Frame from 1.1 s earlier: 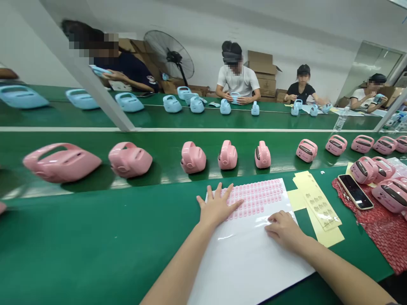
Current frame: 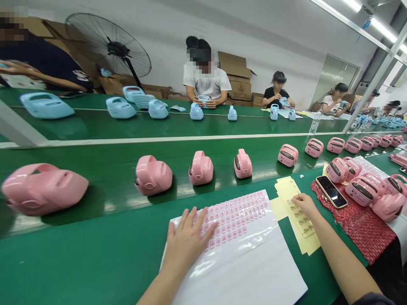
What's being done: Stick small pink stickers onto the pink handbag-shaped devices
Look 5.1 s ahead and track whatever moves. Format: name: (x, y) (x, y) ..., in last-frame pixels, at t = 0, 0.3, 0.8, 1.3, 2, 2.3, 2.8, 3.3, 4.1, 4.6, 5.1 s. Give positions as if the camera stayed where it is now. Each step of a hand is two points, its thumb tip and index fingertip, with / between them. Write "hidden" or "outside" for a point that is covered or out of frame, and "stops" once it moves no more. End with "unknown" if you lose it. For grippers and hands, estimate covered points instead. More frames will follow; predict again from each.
pink handbag-shaped device: (243, 164) (243, 164) (243, 164) (243, 164) (243, 164) (243, 164) (241, 166) (195, 238) (176, 264) (175, 268) (160, 276)
left hand: (212, 224)/(204, 210) (212, 224)/(205, 210) (207, 227)/(204, 211) (206, 228)/(203, 212) (204, 229)/(201, 213) (204, 229)/(202, 214) (200, 229)/(201, 214) (175, 271)/(193, 214) (161, 253)/(171, 234) (163, 256)/(170, 236) (154, 258)/(162, 239)
right hand: (292, 200)/(294, 203) (287, 194)/(289, 196) (290, 191)/(292, 194) (288, 200)/(290, 200) (285, 198)/(290, 202) (268, 173)/(270, 177) (246, 161)/(255, 148) (220, 203)/(229, 189) (190, 259)/(201, 255) (191, 264)/(200, 262) (177, 275)/(181, 279)

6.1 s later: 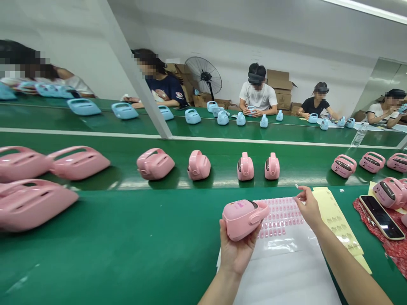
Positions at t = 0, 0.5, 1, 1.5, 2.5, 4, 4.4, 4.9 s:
pink handbag-shaped device: (244, 219) (241, 222) (241, 222) (240, 223) (256, 238) (262, 243) (301, 163) (306, 162)
left hand: (225, 217)/(242, 206) (224, 223)/(244, 210) (227, 223)/(245, 213) (222, 225)/(243, 207) (262, 260)/(258, 219) (259, 268)/(251, 222) (257, 252)/(263, 240) (257, 252)/(260, 244)
right hand: (294, 197)/(295, 189) (252, 218)/(261, 205) (256, 217)/(257, 210) (275, 204)/(278, 189) (262, 227)/(262, 207) (278, 211)/(280, 194) (314, 163)/(322, 153) (282, 161)/(292, 155)

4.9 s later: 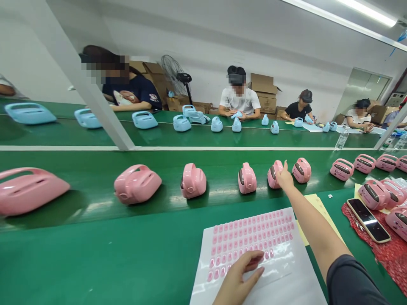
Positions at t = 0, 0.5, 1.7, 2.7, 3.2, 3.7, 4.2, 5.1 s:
pink handbag-shaped device: (275, 175) (242, 253) (233, 257) (229, 268) (218, 270) (212, 262) (209, 261) (182, 279)
left hand: (263, 268)/(265, 258) (220, 255)/(233, 231) (210, 244)/(223, 225) (225, 249)/(218, 231) (216, 251)/(214, 233) (197, 247)/(211, 234) (196, 249)/(210, 232) (168, 276)/(200, 235)
right hand: (277, 169)/(286, 162) (260, 222)/(263, 212) (329, 220)/(333, 228) (241, 252)/(250, 256) (238, 258)/(242, 264) (282, 214)/(274, 199) (271, 213)/(269, 197) (229, 248)/(248, 218)

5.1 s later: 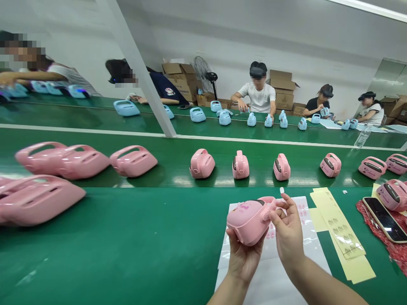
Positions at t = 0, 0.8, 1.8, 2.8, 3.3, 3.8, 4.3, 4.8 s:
pink handbag-shaped device: (250, 220) (253, 222) (274, 212) (279, 213) (278, 213) (279, 212) (272, 212) (269, 212)
left hand: (226, 226)/(244, 204) (231, 225)/(248, 204) (254, 216)/(269, 203) (264, 213)/(275, 206) (265, 211)/(276, 204) (262, 212)/(277, 203) (255, 211)/(272, 203) (252, 212)/(266, 200)
right hand: (272, 211)/(282, 195) (273, 211)/(283, 196) (290, 212)/(302, 195) (291, 213)/(291, 191) (292, 213)/(288, 197) (302, 197)/(299, 186) (303, 198)/(300, 188) (310, 188)/(306, 184)

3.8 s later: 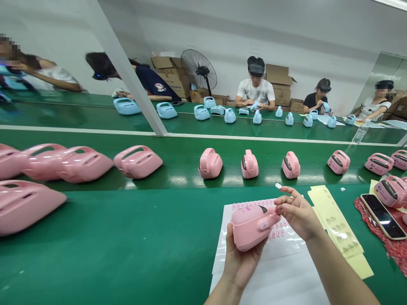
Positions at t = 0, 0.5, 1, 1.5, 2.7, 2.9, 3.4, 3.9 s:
pink handbag-shaped device: (252, 226) (247, 224) (245, 223) (242, 222) (269, 237) (268, 238) (266, 240) (266, 241)
left hand: (233, 225)/(253, 212) (224, 224)/(247, 212) (221, 224)/(242, 207) (221, 223)/(239, 205) (269, 253)/(267, 222) (269, 254)/(266, 223) (268, 258)/(264, 224) (270, 259)/(263, 223)
right hand: (281, 206)/(281, 190) (282, 208)/(282, 192) (293, 193)/(291, 186) (299, 195)/(294, 180) (276, 228)/(270, 195) (275, 227)/(270, 196) (272, 225)/(271, 202) (271, 225)/(273, 208)

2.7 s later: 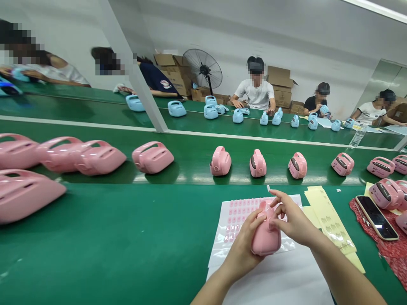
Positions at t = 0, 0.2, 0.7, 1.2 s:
right hand: (272, 223)/(268, 193) (272, 222)/(268, 194) (269, 220)/(269, 199) (268, 220)/(271, 204)

